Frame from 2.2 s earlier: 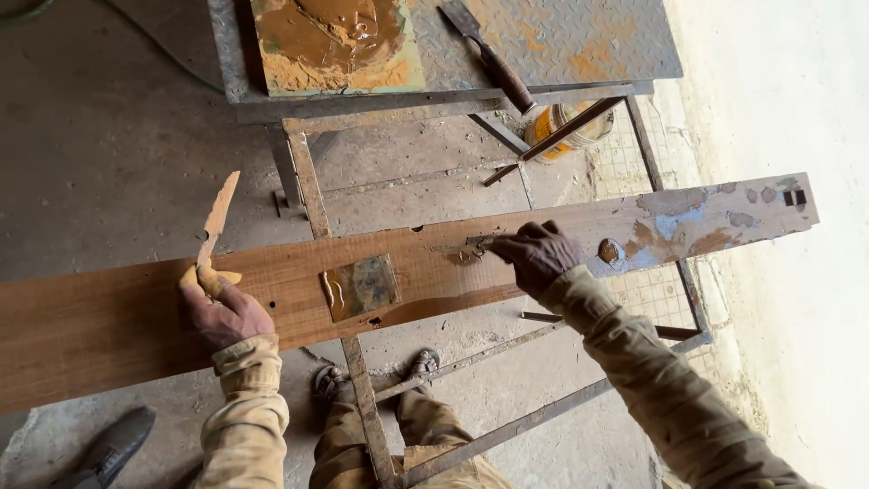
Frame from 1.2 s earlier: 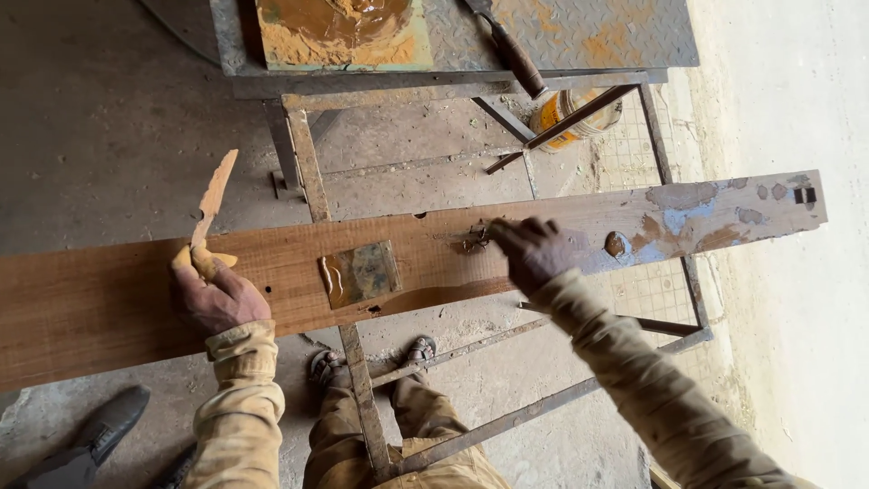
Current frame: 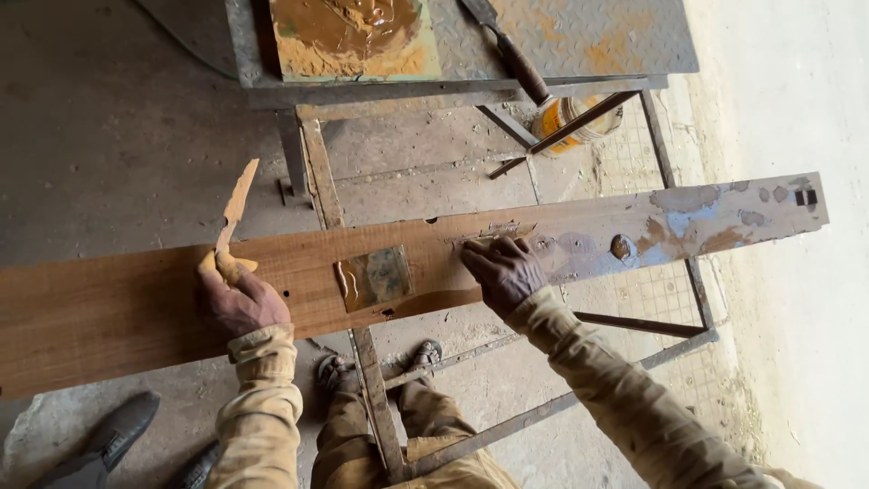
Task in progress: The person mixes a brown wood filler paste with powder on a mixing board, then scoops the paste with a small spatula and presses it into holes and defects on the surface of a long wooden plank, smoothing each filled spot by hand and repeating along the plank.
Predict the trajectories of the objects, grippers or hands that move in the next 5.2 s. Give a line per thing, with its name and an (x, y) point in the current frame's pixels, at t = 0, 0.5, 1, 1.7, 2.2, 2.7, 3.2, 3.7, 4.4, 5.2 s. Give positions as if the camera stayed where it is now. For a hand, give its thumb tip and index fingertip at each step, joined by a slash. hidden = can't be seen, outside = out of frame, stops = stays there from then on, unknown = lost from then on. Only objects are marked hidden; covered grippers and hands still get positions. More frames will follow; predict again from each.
paste-coated knife: (232, 215) (234, 216) (240, 214) (239, 213) (237, 218) (243, 223) (243, 220) (247, 225) stops
dark flat metal scraper: (492, 238) (495, 239) (498, 239) (504, 232) (531, 234) (509, 234) (504, 233) (513, 239) (503, 235) (509, 239)
left hand: (227, 257)/(225, 254) (229, 256)/(228, 253) (233, 257)/(230, 254) (233, 255)/(232, 252) (234, 262)/(226, 252) (238, 264)/(231, 257) (238, 262)/(234, 256) (241, 262)/(237, 258) stops
right hand: (480, 263)/(461, 252) (488, 218)/(482, 220) (512, 233)/(504, 238) (513, 262)/(498, 237) (540, 238)/(524, 234) (516, 224)/(514, 223) (514, 230)/(514, 232) (513, 243)/(515, 242) (514, 232)/(513, 229) (508, 237)/(509, 235)

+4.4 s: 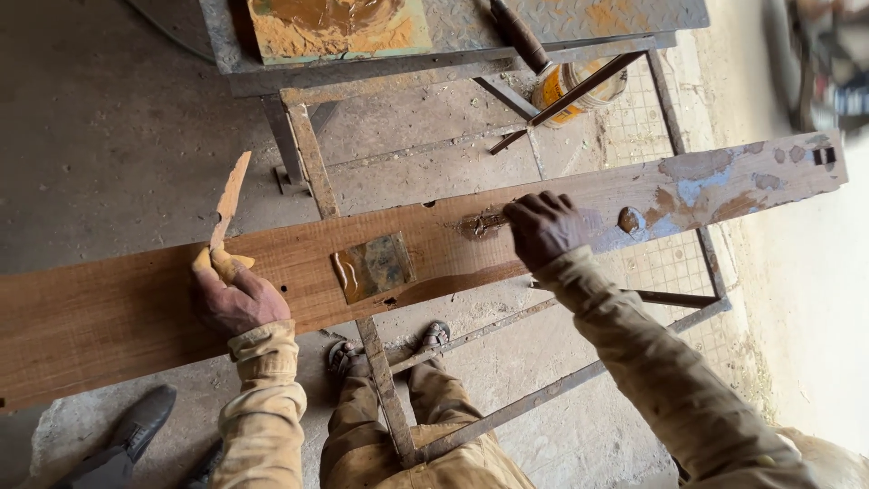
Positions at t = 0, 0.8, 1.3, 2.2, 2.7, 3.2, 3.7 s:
paste-coated knife: (225, 206) (232, 209) (234, 203) (238, 200) (220, 182) (230, 183) (237, 199)
dark flat metal scraper: (498, 217) (505, 221) (486, 219) (524, 214) (546, 212) (513, 196) (569, 202)
left hand: (223, 251)/(219, 247) (228, 252)/(224, 247) (231, 246)/(227, 241) (234, 243)/(229, 237) (218, 234)/(214, 230) (224, 236)/(229, 234) (234, 243)/(235, 243)
right hand: (510, 214)/(509, 211) (503, 219)/(505, 217) (488, 215)/(486, 216) (481, 204)/(480, 202) (563, 220)/(569, 205) (528, 207)/(508, 191) (577, 193)/(573, 192)

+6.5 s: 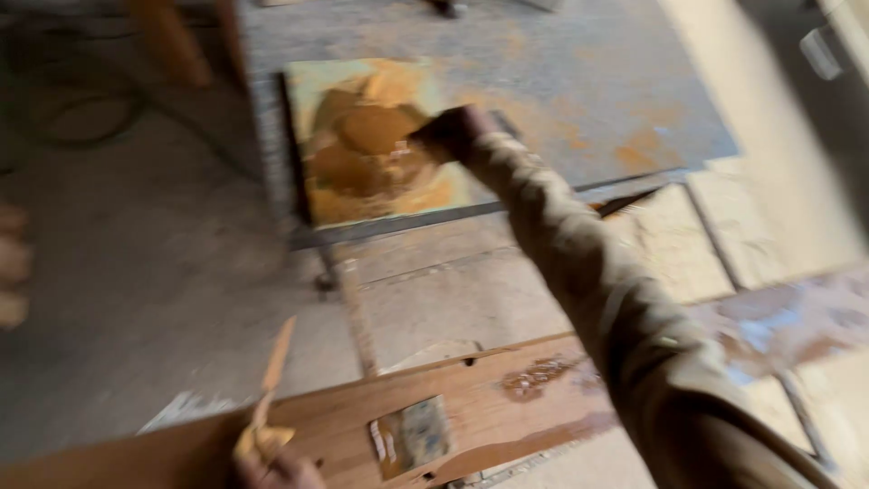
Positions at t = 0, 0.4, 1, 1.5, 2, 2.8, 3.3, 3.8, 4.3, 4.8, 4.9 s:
paste-coated knife: (272, 375) (259, 382) (274, 386) (263, 397) (266, 403) (274, 405) (282, 402) (279, 377) (450, 416) (479, 421) (486, 414)
dark flat metal scraper: (429, 140) (440, 138) (595, 377) (572, 368) (562, 371) (571, 372) (517, 403) (512, 400) (492, 422) (506, 465) (516, 460)
left hand: (278, 460)/(273, 450) (253, 433)/(250, 428) (264, 432)/(265, 428) (257, 450)/(258, 445) (257, 456)/(257, 447) (265, 451)/(266, 443) (274, 448)/(273, 440) (274, 434)/(264, 417) (408, 448)/(417, 446) (440, 449)/(446, 438) (439, 452)/(448, 438)
right hand: (411, 151)/(407, 149) (446, 142)/(443, 128) (597, 387)/(580, 371) (585, 393)/(562, 372) (581, 386)/(556, 374) (574, 374)/(561, 369) (526, 420)/(506, 404) (517, 426)/(490, 412) (507, 448)/(492, 422) outside/(502, 472) outside/(511, 474)

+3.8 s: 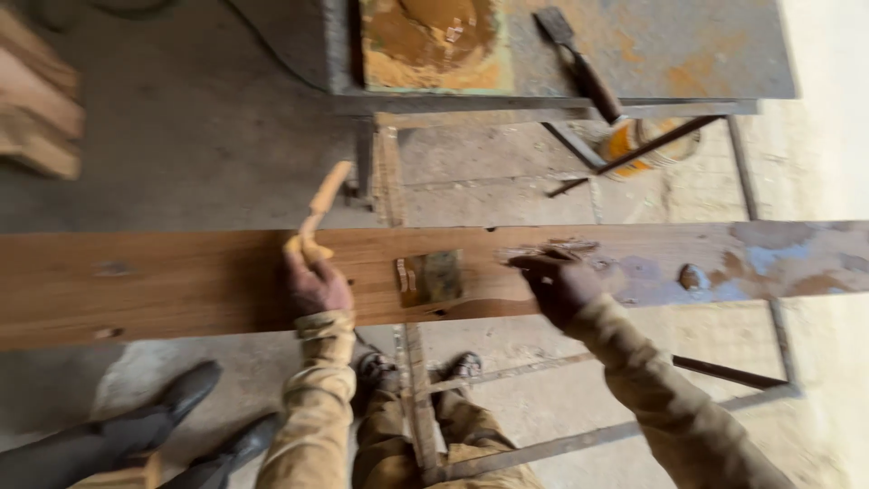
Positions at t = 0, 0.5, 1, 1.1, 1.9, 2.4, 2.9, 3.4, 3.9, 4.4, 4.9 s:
paste-coated knife: (320, 204) (471, 254) (496, 271) (503, 265) (491, 266) (511, 261) (514, 257) (519, 270) (521, 260) (524, 274) (518, 264)
dark flat metal scraper: (530, 258) (512, 243) (517, 296) (527, 297) (543, 299) (493, 307) (528, 275) (558, 251) (542, 292) (570, 273) (559, 297)
left hand: (311, 251)/(304, 237) (429, 272)/(437, 277) (457, 287)/(463, 284) (456, 288)/(465, 283) (446, 282)/(457, 287) (460, 284)/(476, 292) (467, 287)/(483, 308) (478, 291)/(491, 307) (465, 287)/(480, 288) (480, 308)/(485, 293) (469, 290)/(480, 280)
right hand: (531, 281)/(507, 267) (522, 272)/(512, 240) (518, 329)/(513, 299) (537, 330)/(521, 306) (528, 312)/(525, 289) (493, 336)/(493, 318) (531, 295)/(538, 263) (555, 280)/(566, 249) (546, 324)/(545, 292) (573, 282)/(571, 254) (546, 312)/(547, 284)

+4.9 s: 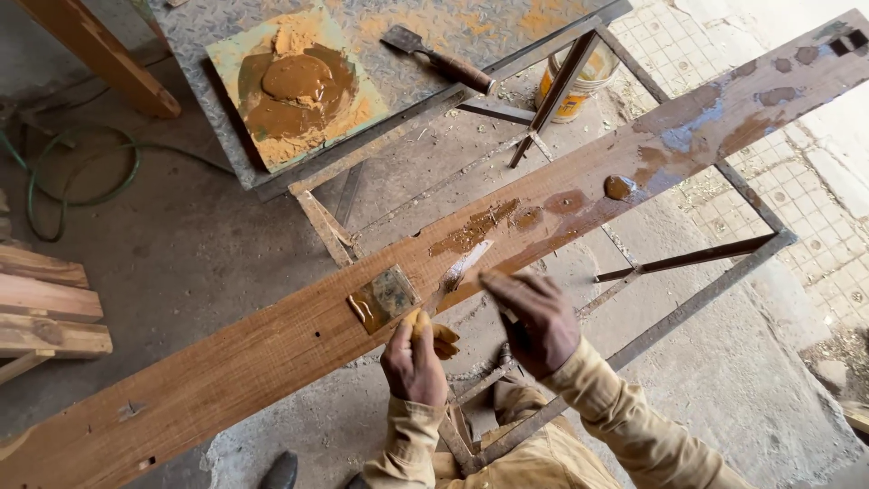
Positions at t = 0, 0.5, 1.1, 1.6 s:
dark flat metal scraper: (494, 287) (512, 245) (512, 251) (460, 270)
left hand: (421, 317)/(433, 304) (413, 311)/(437, 317) (414, 310)/(436, 311) (415, 300)/(436, 293)
right hand: (492, 305)/(477, 281) (514, 266)/(506, 240) (523, 274)/(516, 244) (476, 307)/(462, 271)

